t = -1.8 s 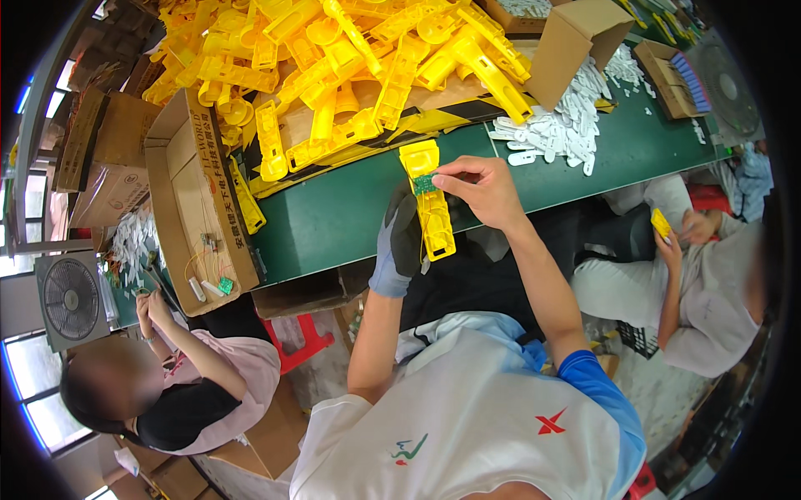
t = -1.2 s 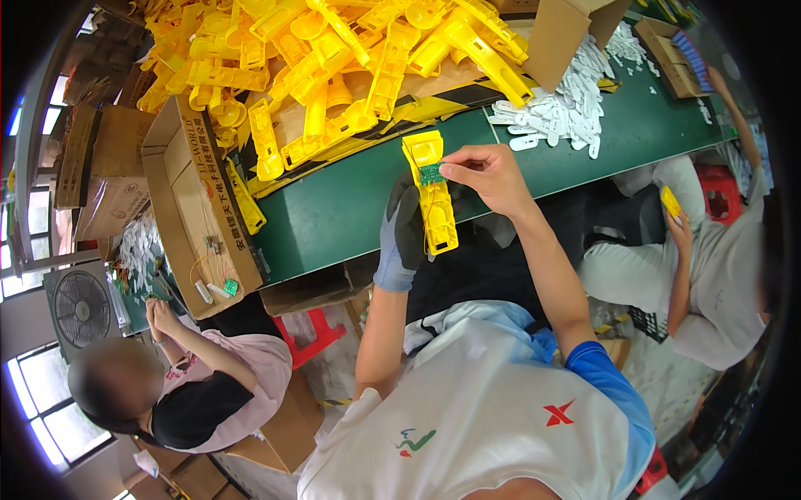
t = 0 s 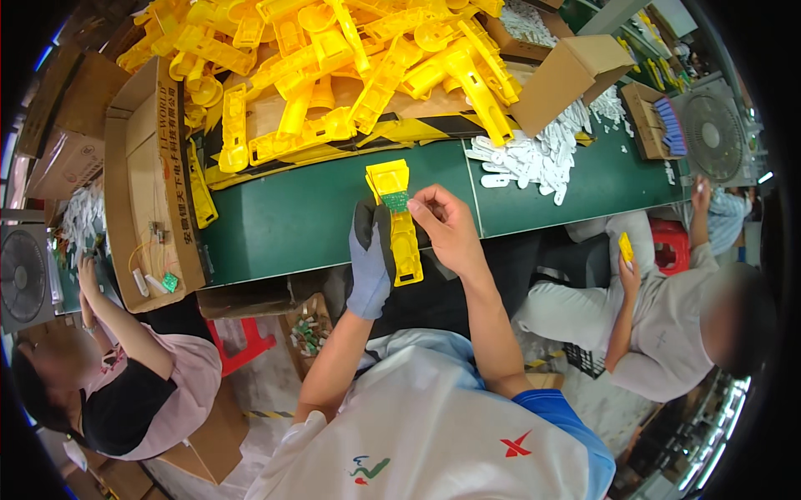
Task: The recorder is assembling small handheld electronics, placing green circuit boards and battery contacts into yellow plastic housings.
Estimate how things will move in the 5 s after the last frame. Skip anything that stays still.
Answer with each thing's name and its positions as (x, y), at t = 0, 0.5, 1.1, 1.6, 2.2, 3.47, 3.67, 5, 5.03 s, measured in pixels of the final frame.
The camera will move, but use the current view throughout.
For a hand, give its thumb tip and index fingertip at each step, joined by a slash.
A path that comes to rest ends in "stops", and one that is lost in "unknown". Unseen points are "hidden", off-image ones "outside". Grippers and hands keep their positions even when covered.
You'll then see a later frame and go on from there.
yellow plastic housing: (398, 222) (403, 232) (420, 221) (480, 184) (451, 179) (447, 166) (447, 171) (610, 166) (610, 164)
green circuit board with wires: (394, 201) (402, 213) (423, 196) (488, 166) (462, 160) (453, 146) (451, 151) (610, 162) (610, 160)
small white plastic piece: hidden hidden (492, 180) (459, 247) (457, 194) (447, 167) (448, 169) hidden hidden
left hand: (385, 209)/(391, 204) (390, 209)/(395, 208) (401, 181)/(389, 158) (444, 162)/(451, 139) (443, 169)/(451, 155) (432, 175)/(433, 157) (432, 177)/(434, 159) (172, 243)/(146, 215) (171, 240)/(150, 218)
right hand: (411, 204)/(413, 207) (414, 207)/(417, 213) (501, 198)/(503, 183) (472, 250)/(473, 239) (463, 196)/(460, 195) (440, 183)/(445, 158) (445, 183)/(447, 164) (604, 178)/(614, 160) (605, 177)/(614, 160)

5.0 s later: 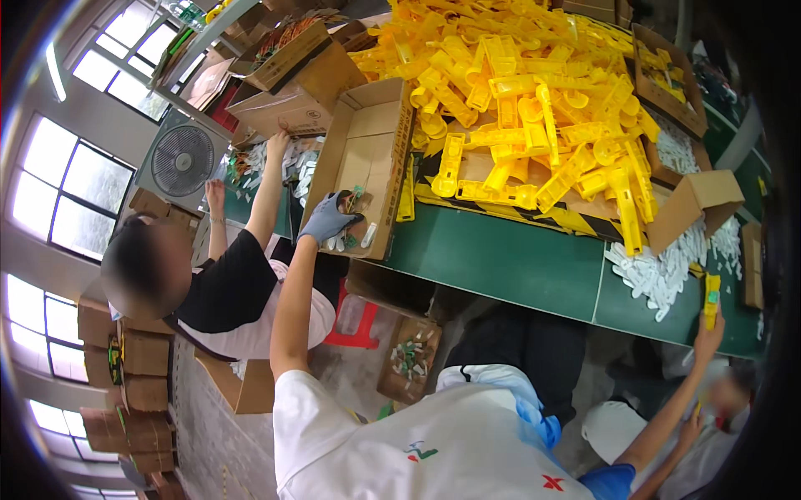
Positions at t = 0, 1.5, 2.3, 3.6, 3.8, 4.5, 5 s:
yellow plastic housing: (711, 300) (716, 326) (716, 326) hidden hidden hidden hidden
green circuit board with wires: (712, 296) (720, 314) (720, 314) hidden hidden hidden hidden
yellow plastic housing: (521, 145) (521, 145) (521, 145) (521, 145) (521, 145) (521, 145) (513, 125)
green circuit board with wires: hidden (555, 246) (581, 291) (584, 308) (574, 310) (557, 313) (560, 320)
bunch of wired green circuit boards: (352, 200) (533, 209) stops
left hand: (358, 218)/(347, 193) (511, 283)/(518, 252) (561, 284)/(570, 274) (561, 328)/(570, 299) (546, 310)/(547, 279) (541, 316)/(546, 303) (532, 141)/(519, 118)
right hand: (707, 315)/(719, 300) (566, 235)/(572, 222) (608, 281)/(615, 275) (577, 323)/(592, 296) (581, 319)/(584, 296) (563, 323)/(569, 315) (568, 330)/(575, 322)

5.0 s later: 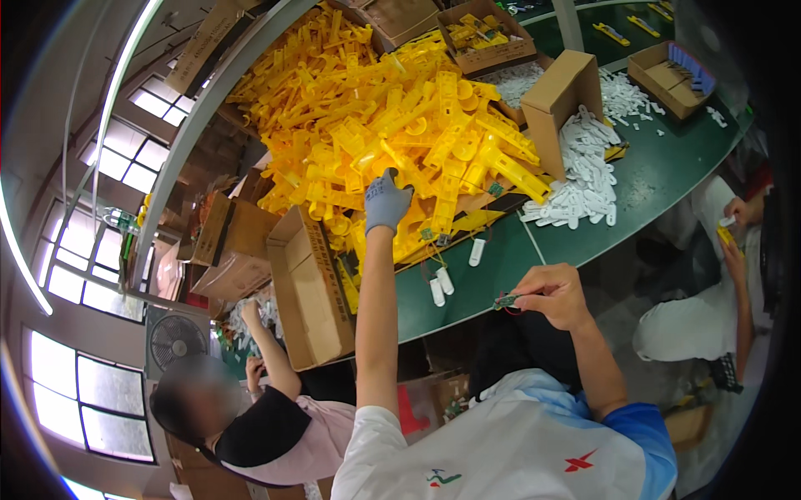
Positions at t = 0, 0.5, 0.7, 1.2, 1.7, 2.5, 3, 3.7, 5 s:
yellow plastic housing: (394, 182) (416, 258) (477, 307) (504, 274) (524, 272) (524, 274) (522, 277) (514, 283) (512, 284)
green circuit board with wires: (504, 301) (511, 304) (505, 310) (512, 356) (512, 257) (523, 256) (514, 257) (502, 266) (506, 271)
left hand: (413, 184)/(395, 174) (432, 297)/(431, 261) (494, 339)/(480, 283) (482, 269)/(509, 256) (506, 267)/(521, 257) (509, 265)/(525, 253) (514, 264)/(519, 264) (504, 275)/(511, 271) (516, 276)/(511, 274)
right hand: (519, 303)/(519, 293) (521, 305)/(520, 297) (517, 306)/(515, 300) (524, 347)/(522, 341) (526, 257)/(526, 255) (534, 255)/(534, 252) (526, 254)/(528, 251) (521, 265)/(523, 270) (527, 273)/(530, 279)

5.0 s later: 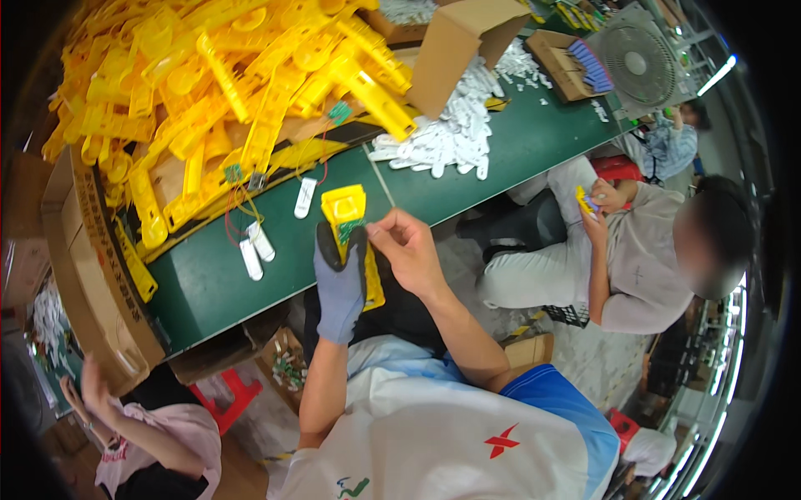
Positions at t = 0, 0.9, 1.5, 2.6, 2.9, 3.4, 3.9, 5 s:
yellow plastic housing: (357, 246) (347, 236) (356, 240) (352, 238) (398, 229) (539, 129) (551, 138) hidden
green circuit board with wires: (352, 231) (344, 217) (355, 223) (347, 219) (401, 218) (538, 121) (552, 122) hidden
small white plastic piece: hidden (368, 211) (371, 216) (356, 216) (405, 212) hidden hidden hidden
green circuit board with wires: (339, 112) (339, 112) (339, 112) (339, 112) (339, 112) (339, 112) (357, 168) (343, 271)
left hand: (357, 233)/(347, 228) (341, 217)/(341, 209) (354, 233)/(345, 208) (344, 229)/(338, 206) (393, 249)/(367, 212) (329, 200)/(310, 171) (331, 254)/(330, 231) (332, 284)/(325, 270)
right hand: (372, 229)/(375, 236) (378, 216)/(379, 207) (373, 231)/(364, 210) (364, 232)/(352, 210) (399, 272)/(407, 209) (528, 142)/(549, 119) (367, 186)/(368, 162) (360, 274)/(356, 265)

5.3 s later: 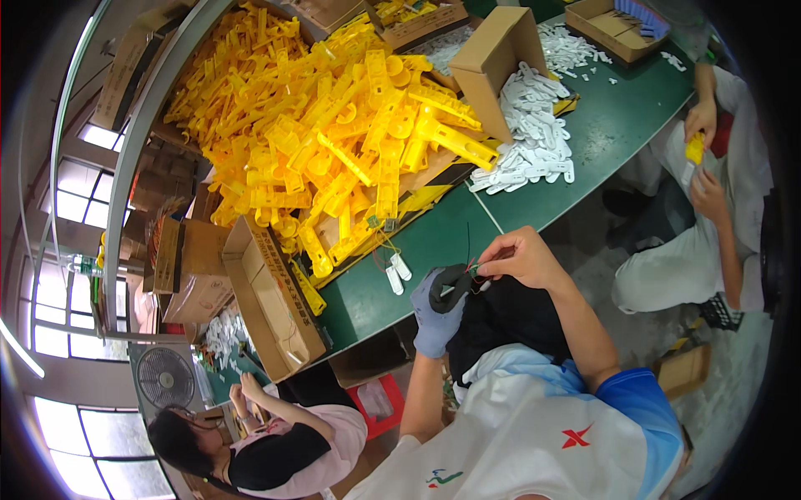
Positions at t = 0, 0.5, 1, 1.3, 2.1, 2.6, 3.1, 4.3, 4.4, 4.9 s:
yellow plastic housing: (459, 142) (453, 139) (412, 183) (435, 239) (454, 249) (457, 247) (460, 247) (463, 249) (460, 251) (456, 251)
green circuit board with wires: (476, 271) (497, 250) (482, 259) (483, 300) (451, 233) (455, 231) (459, 229) (454, 233) (452, 235) (446, 236)
left hand: (462, 279)/(459, 266) (468, 138)/(413, 122) (395, 190)/(403, 174) (401, 216)/(433, 202) (423, 230)/(455, 225) (428, 229)/(457, 225) (455, 233)/(454, 228) (452, 233)/(451, 229) (455, 234)/(450, 229) (442, 233)/(447, 232)
right hand: (483, 271)/(482, 263) (510, 254)/(514, 245) (499, 262)/(500, 255) (496, 291)/(496, 284) (460, 234)/(461, 229) (464, 231)/(464, 226) (464, 228)/(465, 224) (465, 229)/(473, 232) (463, 232)/(472, 235) (516, 184)/(511, 175)

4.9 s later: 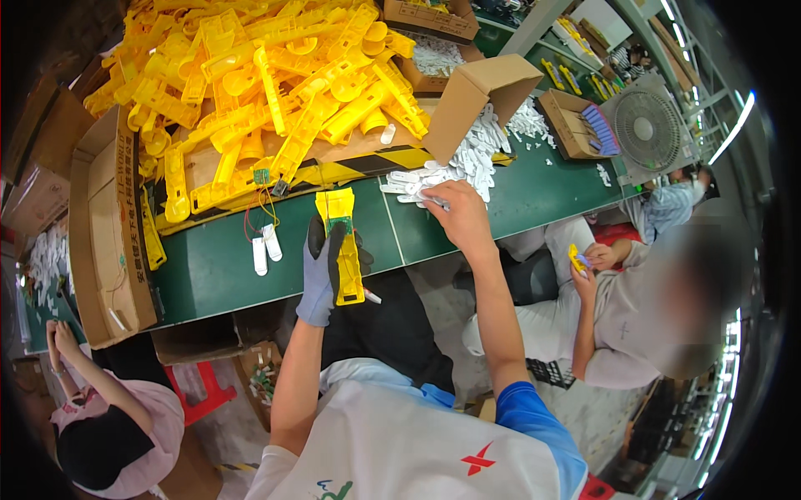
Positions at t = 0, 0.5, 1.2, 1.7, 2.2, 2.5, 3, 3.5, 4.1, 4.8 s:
yellow plastic housing: (343, 246) (345, 243) (351, 247) (351, 252) (354, 246) (361, 249) (358, 248) (358, 250) (356, 248) (350, 237)
green circuit board with wires: (339, 225) (346, 222) (353, 230) (352, 234) (357, 227) stops
small white plastic piece: (433, 203) (386, 223) (379, 232) (374, 235) (381, 239) (384, 233) (369, 227) (368, 231) (367, 227) (366, 224)
left hand: (339, 221)/(342, 222) (336, 218)/(343, 217) (345, 228)/(344, 219) (346, 240)/(340, 226) (348, 224)/(326, 194) (356, 235)/(346, 204) (357, 238)/(352, 217) (357, 242)/(354, 225) (353, 238)/(350, 223) (361, 239)/(353, 220)
right hand: (429, 204)/(428, 193) (380, 217)/(379, 214) (365, 236)/(367, 233) (362, 240)/(369, 233) (370, 241)/(374, 241) (373, 241)/(376, 231) (369, 243)/(366, 216) (368, 247)/(365, 219) (366, 242)/(364, 216) (376, 240)/(375, 224)

